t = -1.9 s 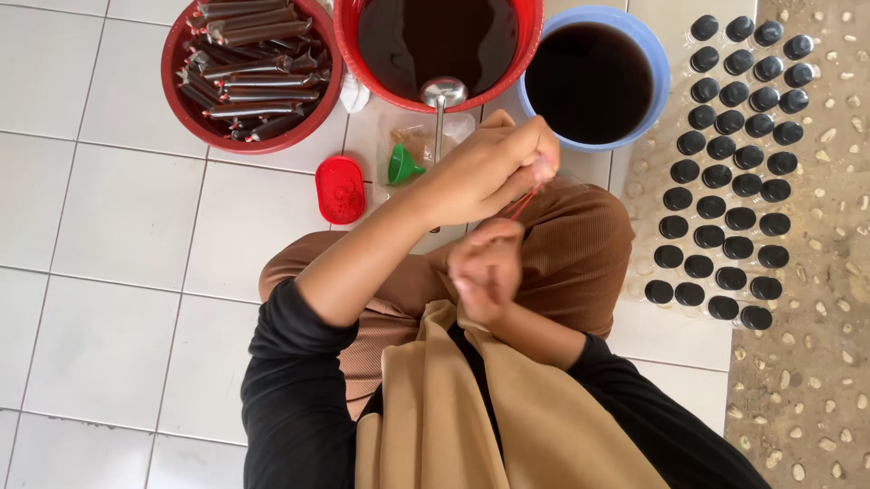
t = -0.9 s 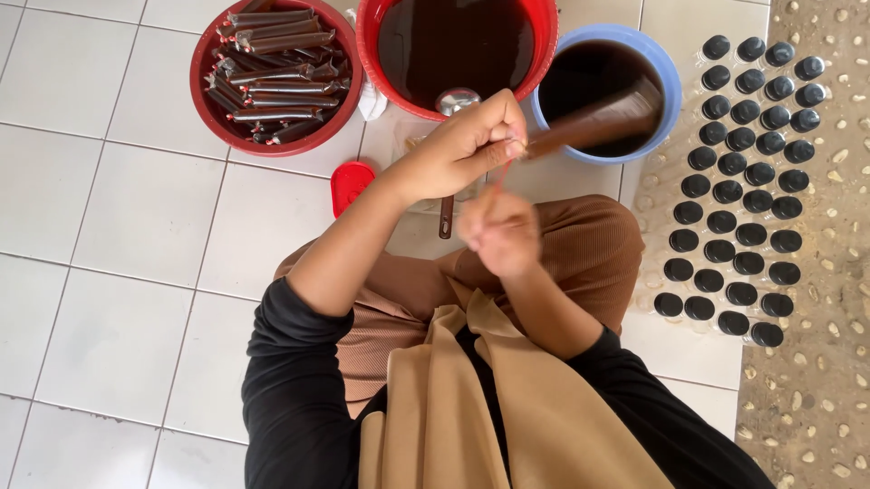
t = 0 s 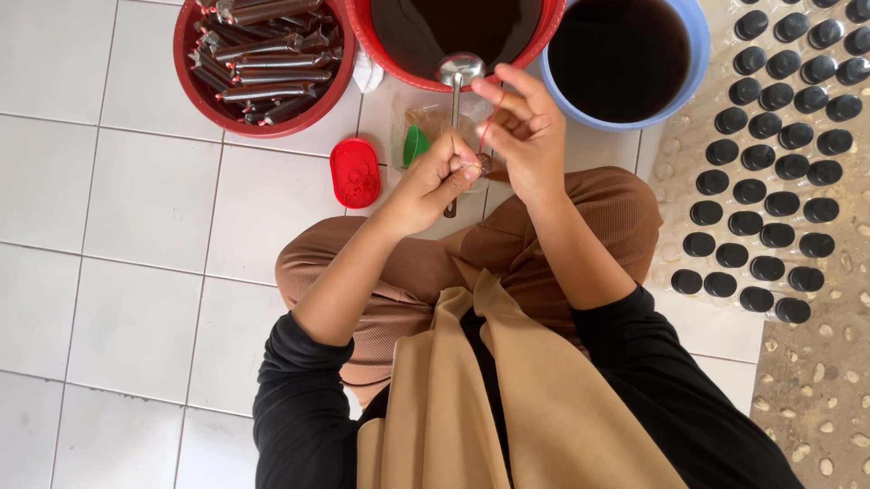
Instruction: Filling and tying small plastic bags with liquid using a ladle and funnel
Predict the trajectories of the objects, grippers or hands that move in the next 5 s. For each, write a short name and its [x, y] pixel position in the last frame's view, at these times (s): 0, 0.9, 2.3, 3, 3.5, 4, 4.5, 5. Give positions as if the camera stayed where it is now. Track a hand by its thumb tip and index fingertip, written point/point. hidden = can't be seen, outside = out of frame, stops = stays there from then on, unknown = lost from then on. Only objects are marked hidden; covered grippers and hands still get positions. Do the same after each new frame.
plastic tube bag of brown liquid: [495, 170] [504, 207] [488, 168] [494, 185] [493, 192] [490, 170] [431, 122] [370, 108]
red rubber band: hidden [500, 177] hidden [495, 161] hidden hidden hidden [378, 83]
left hand: [477, 170]/[466, 173] [502, 160]/[502, 165] [476, 186]/[469, 187] [489, 161]/[490, 162] [469, 189]/[465, 188] [457, 151]/[487, 145] [423, 96]/[423, 62] [392, 74]/[392, 62]
right hand: [478, 126]/[499, 72] [489, 180]/[492, 138] [500, 162]/[500, 161] [491, 169]/[505, 156] [484, 180]/[479, 184] [494, 160]/[491, 160] [443, 126]/[442, 126] [382, 76]/[394, 67]

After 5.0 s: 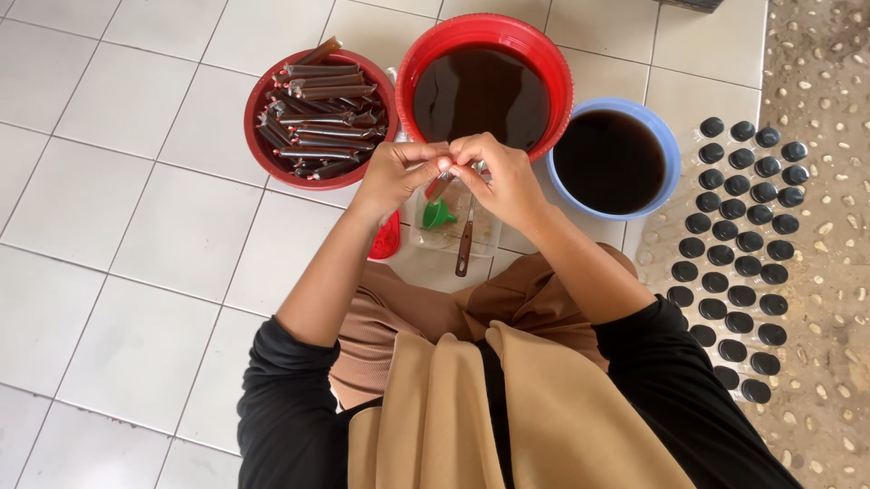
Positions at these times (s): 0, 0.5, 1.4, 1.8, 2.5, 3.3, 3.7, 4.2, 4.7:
plastic tube bag of brown liquid: [436, 186] [427, 217] [438, 207] [443, 218] [449, 192] [452, 207] [454, 201] [458, 214] [456, 211]
red rubber band: [446, 170] [422, 179] [441, 187] [448, 190] [453, 158] [460, 169] [468, 165] [463, 198] [447, 184]
left hand: [457, 165]/[455, 156] [437, 191]/[435, 180] [447, 191]/[448, 184] [454, 193]/[454, 188] [449, 159]/[449, 159] [461, 178]/[460, 165] [468, 184]/[445, 160] [460, 185]/[464, 188] [416, 195]/[424, 208]
right hand: [451, 166]/[462, 162] [427, 171]/[424, 168] [443, 177]/[447, 178] [448, 177]/[444, 182] [472, 155]/[471, 159] [467, 156]/[486, 102] [459, 171]/[507, 94] [449, 202]/[470, 118] [452, 189]/[468, 175]

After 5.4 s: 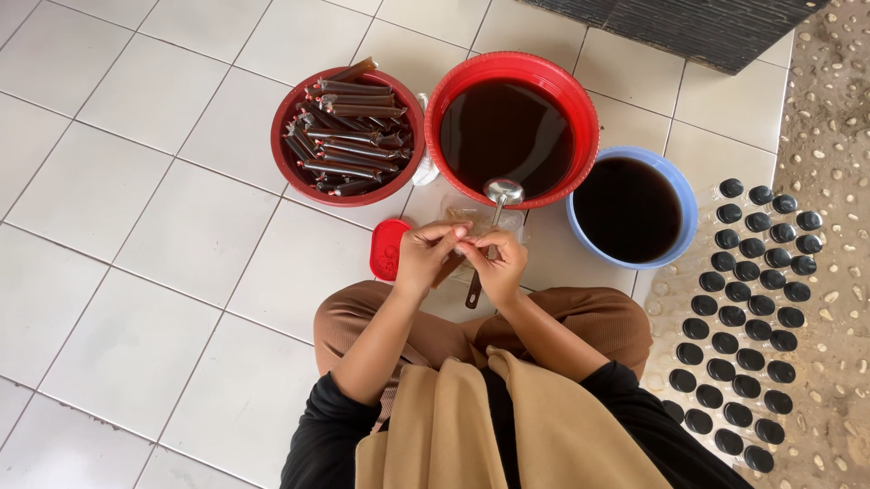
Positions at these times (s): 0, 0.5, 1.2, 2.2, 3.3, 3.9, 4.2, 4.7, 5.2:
plastic tube bag of brown liquid: [449, 266] [470, 256] [423, 279] [399, 236] [367, 114] stops
green plastic funnel: [452, 241] [452, 241] [452, 241] [452, 241] [452, 241] [452, 241] [452, 241] [475, 244] [486, 230]
red rubber band: [462, 240] [472, 229] [424, 258] [358, 205] hidden hidden hidden hidden hidden
left hand: [466, 230]/[468, 226] [475, 229]/[471, 224] [430, 264]/[429, 258] [345, 204]/[351, 197] [419, 224]/[419, 210] [453, 254]/[450, 245] [452, 256]/[450, 251] [482, 258]/[480, 261] [465, 279]/[465, 256]
right hand: [458, 243]/[475, 248] [473, 238]/[477, 229] [426, 254]/[424, 255] [407, 261]/[401, 240] [475, 194]/[468, 182] [495, 262]/[486, 256] [501, 267]/[500, 263] [488, 265]/[487, 253] [497, 249]/[497, 244]

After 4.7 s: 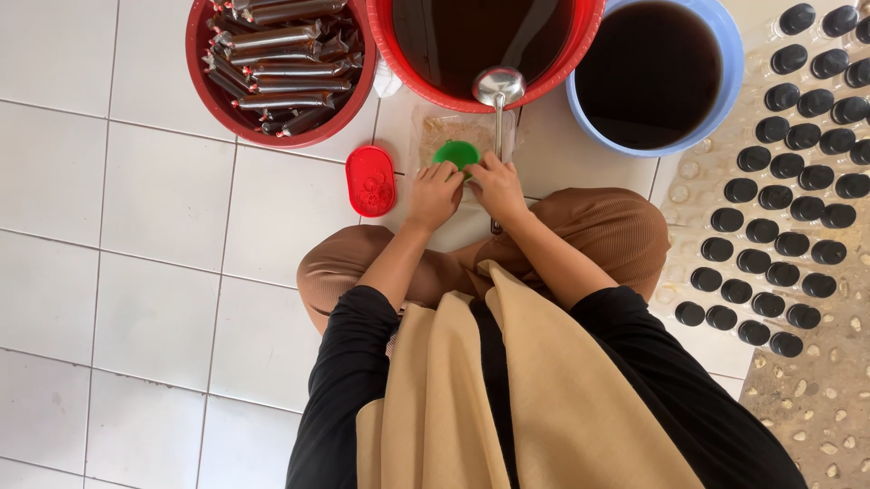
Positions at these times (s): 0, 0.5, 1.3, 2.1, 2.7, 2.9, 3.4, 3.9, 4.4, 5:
green plastic funnel: [457, 156] [463, 140] [468, 133] [477, 127] [473, 122] [475, 120] [476, 131] [497, 113] [479, 113] [511, 90]
clear narrow plastic bag: hidden hidden hidden [445, 173] [448, 173] [453, 175] [445, 150] [443, 139] [442, 135] [471, 129]
left hand: [460, 178]/[457, 183] [452, 197]/[449, 171] [459, 178]/[461, 182] [443, 172]/[438, 168] [456, 185]/[441, 174] [449, 185]/[444, 179] [447, 157]/[428, 128] [447, 143]/[434, 125] [451, 139]/[437, 117] [469, 195]/[471, 173]
right hand: [471, 182]/[467, 169] [475, 165]/[473, 161] [480, 156]/[479, 153] [487, 153]/[483, 149] [458, 164]/[473, 148] [459, 168]/[478, 146] [463, 171]/[479, 151] [494, 149]/[501, 139] [463, 163]/[482, 140] [477, 127]/[505, 120]

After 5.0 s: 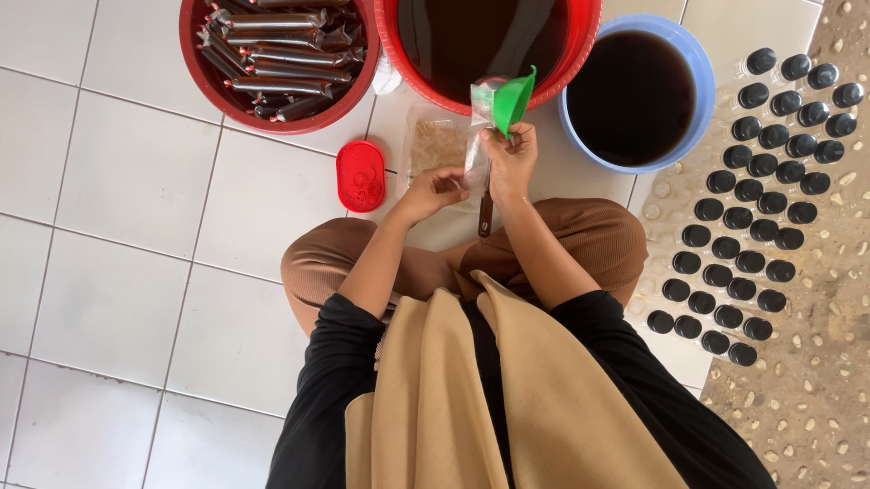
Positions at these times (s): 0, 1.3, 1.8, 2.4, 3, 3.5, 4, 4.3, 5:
green plastic funnel: [511, 102] [489, 112] [479, 121] [489, 118] [490, 126] [480, 124] [473, 124] [466, 129] [412, 131]
metal ladle with brown handle: [488, 177] [488, 177] [488, 177] [488, 177] [488, 177] [488, 177] [488, 177] [488, 177] [492, 146]
clear narrow plastic bag: [476, 133] [438, 152] [446, 160] [449, 164] [457, 171] [452, 169] [450, 171] [452, 164] [407, 170]
left hand: [468, 197]/[471, 176] [444, 152]/[429, 130] [454, 159]/[440, 128] [460, 159]/[453, 125] [452, 157]/[456, 121] [460, 156]/[452, 123] [455, 147]/[455, 153] [464, 162]/[460, 148] [422, 152]/[416, 147]
right hand: [481, 131]/[509, 127] [499, 137]/[507, 134] [495, 141]/[502, 141] [509, 127]/[514, 133] [513, 129]/[517, 137] [496, 141]/[503, 140] [485, 148]/[493, 144] [472, 162]/[484, 150] [476, 212]/[477, 187]

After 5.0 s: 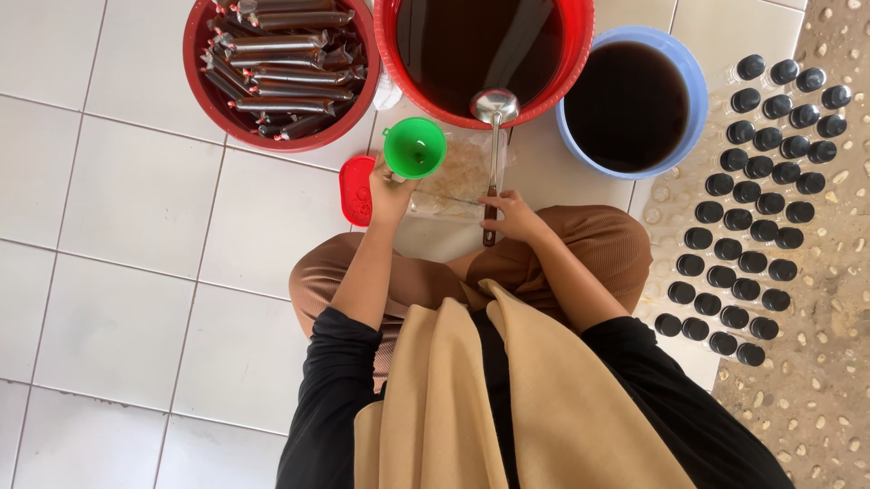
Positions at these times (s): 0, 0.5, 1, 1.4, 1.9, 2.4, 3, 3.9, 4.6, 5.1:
green plastic funnel: [415, 147] [414, 142] [426, 137] [429, 134] [427, 133] [431, 136] [465, 112] [483, 82] [480, 66] [481, 61]
metal ladle with brown handle: [493, 159] [501, 124] [503, 93] [460, 60] [486, 25] [537, 57] [574, 70] [582, 77] [581, 65] [583, 64]
clear narrow plastic bag: [411, 185] [410, 180] hidden hidden hidden hidden [456, 145] [478, 121] stops
left hand: [425, 167]/[419, 162] [421, 162]/[417, 164] [430, 155]/[422, 158] [434, 153]/[425, 156] [429, 150]/[422, 152] [433, 152]/[426, 153] [471, 138]/[459, 128] [486, 108]/[473, 99] [486, 88]/[472, 80] [489, 82]/[475, 74]
right hand: [479, 223]/[479, 199] [512, 179]/[502, 144] [511, 107]/[519, 102] [457, 77]/[456, 73] [486, 39]/[488, 31] [550, 69]/[544, 66] [607, 66]/[598, 63] [624, 71]/[609, 75] stops

